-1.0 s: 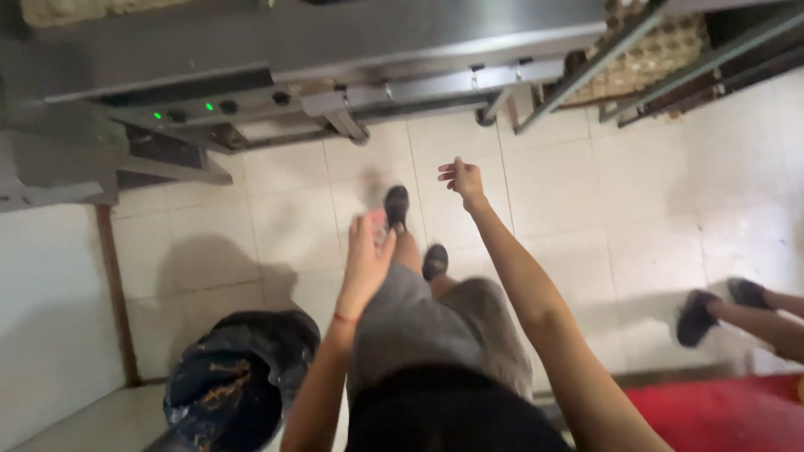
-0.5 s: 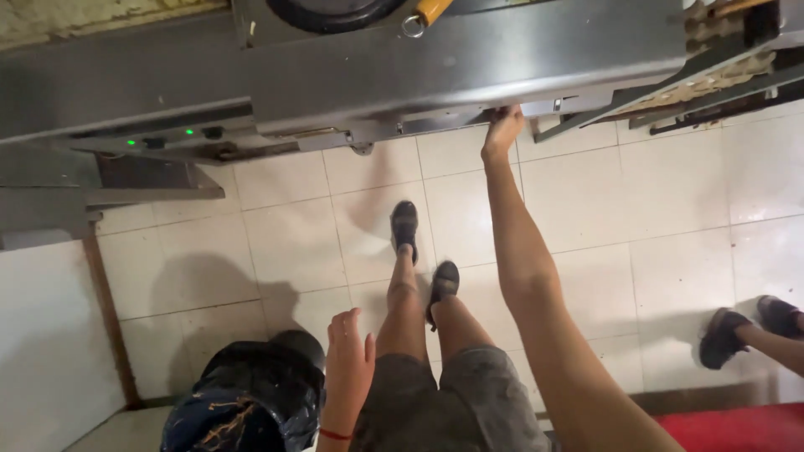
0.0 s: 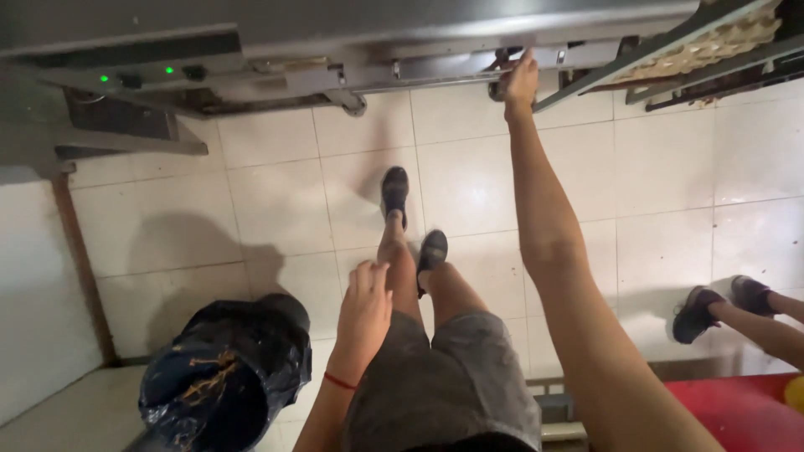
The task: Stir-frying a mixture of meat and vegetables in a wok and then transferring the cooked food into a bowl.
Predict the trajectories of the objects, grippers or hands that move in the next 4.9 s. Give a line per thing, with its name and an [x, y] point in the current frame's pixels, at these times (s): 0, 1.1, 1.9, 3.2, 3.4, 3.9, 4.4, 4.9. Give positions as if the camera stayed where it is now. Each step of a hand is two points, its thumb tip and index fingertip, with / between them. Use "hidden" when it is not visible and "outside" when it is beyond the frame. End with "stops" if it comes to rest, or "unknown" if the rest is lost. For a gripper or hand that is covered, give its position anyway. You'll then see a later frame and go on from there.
metal stove knob: [509, 59] [571, 115] hidden hidden hidden hidden hidden hidden
left hand: [388, 292]/[386, 266] [495, 333]/[510, 303] outside outside outside outside outside outside
right hand: [528, 49]/[508, 66] [559, 334]/[547, 330] [525, 69]/[518, 78] [562, 39]/[574, 30] [571, 41]/[587, 30] [575, 45]/[585, 45] [590, 60]/[588, 62] [603, 72]/[601, 70]

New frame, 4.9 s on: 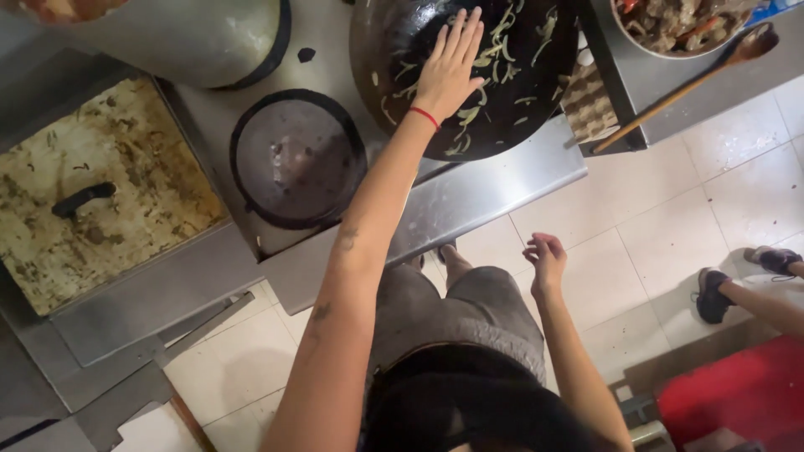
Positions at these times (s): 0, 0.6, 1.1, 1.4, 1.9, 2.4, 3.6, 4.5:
left hand: [484, 77]/[482, 21] [482, 80]/[477, 23] [396, 242]/[405, 203] outside/[262, 428] outside outside outside outside
right hand: [537, 238]/[535, 237] [584, 242]/[583, 245] [436, 241]/[414, 246] outside outside outside unknown

